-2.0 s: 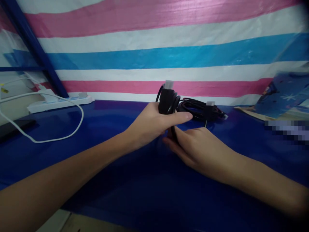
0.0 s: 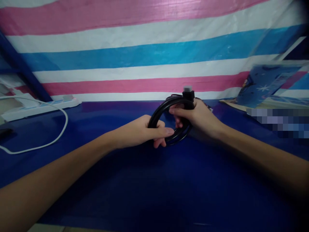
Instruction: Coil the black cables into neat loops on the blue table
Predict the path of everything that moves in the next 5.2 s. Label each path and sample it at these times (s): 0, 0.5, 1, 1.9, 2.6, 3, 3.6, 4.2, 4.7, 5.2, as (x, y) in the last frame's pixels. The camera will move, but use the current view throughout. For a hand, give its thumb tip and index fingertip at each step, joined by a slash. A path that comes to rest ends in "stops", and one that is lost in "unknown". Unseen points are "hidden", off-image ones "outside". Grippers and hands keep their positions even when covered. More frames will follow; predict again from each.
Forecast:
black HDMI cable: (171, 119) (199, 86) (182, 103) (192, 101) (188, 104) (190, 100) stops
left hand: (175, 133)/(160, 146) (161, 113)/(161, 120) (157, 124)/(155, 130) (157, 127)/(155, 133) (156, 127)/(156, 133) (155, 127)/(155, 132) (170, 159)/(173, 162) (176, 168)/(166, 165) (175, 167)/(165, 165) (171, 174)/(159, 169)
right hand: (170, 111)/(174, 110) (203, 71)/(225, 74) (174, 108)/(170, 101) (182, 89)/(183, 85) (166, 103)/(166, 104) (173, 70)/(169, 72) (161, 174)/(141, 123) (172, 167)/(145, 132) (172, 162)/(151, 133) (167, 169)/(148, 139)

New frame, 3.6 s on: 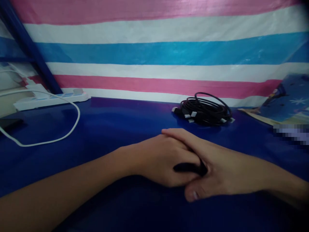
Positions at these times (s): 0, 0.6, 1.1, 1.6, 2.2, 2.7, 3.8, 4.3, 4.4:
left hand: (195, 178)/(197, 180) (209, 194)/(195, 188) (212, 196)/(193, 187) (206, 204)/(187, 192) (203, 208)/(186, 198) (202, 207)/(188, 197) (198, 196)/(193, 182) (196, 193)/(190, 179) (194, 193)/(190, 179)
right hand: (188, 198)/(161, 130) (201, 191)/(165, 141) (204, 185)/(168, 142) (198, 194)/(166, 149) (198, 199)/(164, 145) (198, 195)/(165, 152) (196, 191)/(163, 146) (193, 188)/(167, 147) (193, 188)/(166, 146)

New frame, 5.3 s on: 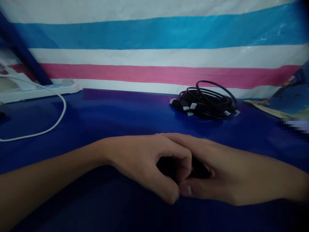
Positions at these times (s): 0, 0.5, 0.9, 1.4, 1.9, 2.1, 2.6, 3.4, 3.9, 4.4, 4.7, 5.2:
black HDMI cable: (210, 97) (210, 97) (210, 97) (210, 97) (216, 96) (241, 90) (192, 103) (199, 101) (201, 107) (192, 107) (196, 103) (190, 107)
left hand: (179, 197)/(180, 187) (185, 194)/(171, 177) (177, 191)/(174, 178) (177, 155)/(184, 162) (160, 118)/(160, 123) (169, 124)/(169, 124) (141, 57)/(156, 75) (179, 108)/(180, 101) (173, 103)/(197, 69) (176, 97)/(167, 88) (168, 82)/(157, 84) (168, 82)/(174, 84)
right hand: (183, 192)/(156, 143) (180, 184)/(155, 153) (181, 184)/(159, 157) (222, 93)/(212, 97) (219, 104)/(219, 105) (255, 84)/(243, 89) (192, 151)/(183, 142) (187, 96)/(175, 86) (183, 107)/(177, 79) (187, 108)/(184, 69) (197, 86)/(188, 101) (194, 104)/(188, 91)

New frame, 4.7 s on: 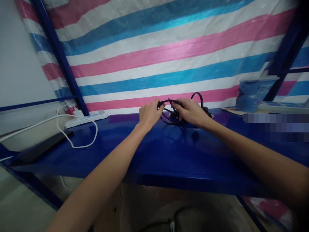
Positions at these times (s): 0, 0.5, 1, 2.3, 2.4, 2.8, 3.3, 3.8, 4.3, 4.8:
black HDMI cable: (178, 111) (175, 113) (177, 110) (156, 110) (163, 109) (170, 99) (173, 104) (176, 94) (173, 105) (172, 114)
left hand: (164, 104)/(159, 105) (164, 104)/(167, 104) (171, 108)/(171, 106) unknown
right hand: (173, 104)/(173, 110) (174, 110)/(171, 106) (180, 106)/(177, 106) (159, 133)/(151, 124) (159, 130)/(152, 125) (166, 109)/(161, 110) (167, 111)/(167, 112) (179, 103)/(179, 102) (182, 102)/(181, 96) (176, 110)/(177, 104)

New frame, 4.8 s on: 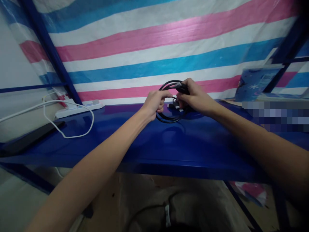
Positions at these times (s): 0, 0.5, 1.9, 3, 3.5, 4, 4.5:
black HDMI cable: (173, 101) (182, 98) (181, 111) (179, 90) (179, 100) (158, 70) (179, 74)
left hand: (172, 93)/(161, 97) (179, 83)/(178, 93) (190, 104)/(180, 107) (176, 82)/(162, 94) (174, 89)/(162, 94) (137, 58)/(134, 83) (172, 79)/(164, 91)
right hand: (176, 97)/(178, 91) (186, 91)/(184, 89) (183, 99)/(175, 89) (184, 82)/(183, 88) (182, 87)/(179, 83) (168, 103)/(165, 94) (189, 73)/(189, 89)

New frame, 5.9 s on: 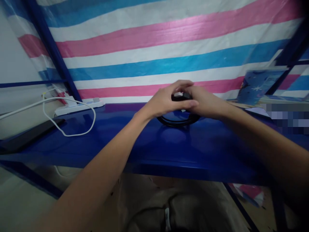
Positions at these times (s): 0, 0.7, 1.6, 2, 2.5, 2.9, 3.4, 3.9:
black HDMI cable: (179, 111) (174, 111) (172, 118) (175, 117) (176, 115) (174, 105) (182, 99) (184, 100)
left hand: (194, 97)/(193, 88) (175, 112)/(179, 101) (175, 133)/(169, 127) (180, 131)/(169, 133) (180, 130)/(174, 133) (182, 118)/(175, 121) (185, 85)/(181, 87) (179, 79)/(171, 96)
right hand: (179, 104)/(176, 102) (180, 105)/(176, 104) (185, 130)/(188, 132) (187, 134)/(191, 136) (187, 123)/(182, 123) (179, 90)/(179, 99) (187, 89)/(190, 91) (182, 92)/(186, 100)

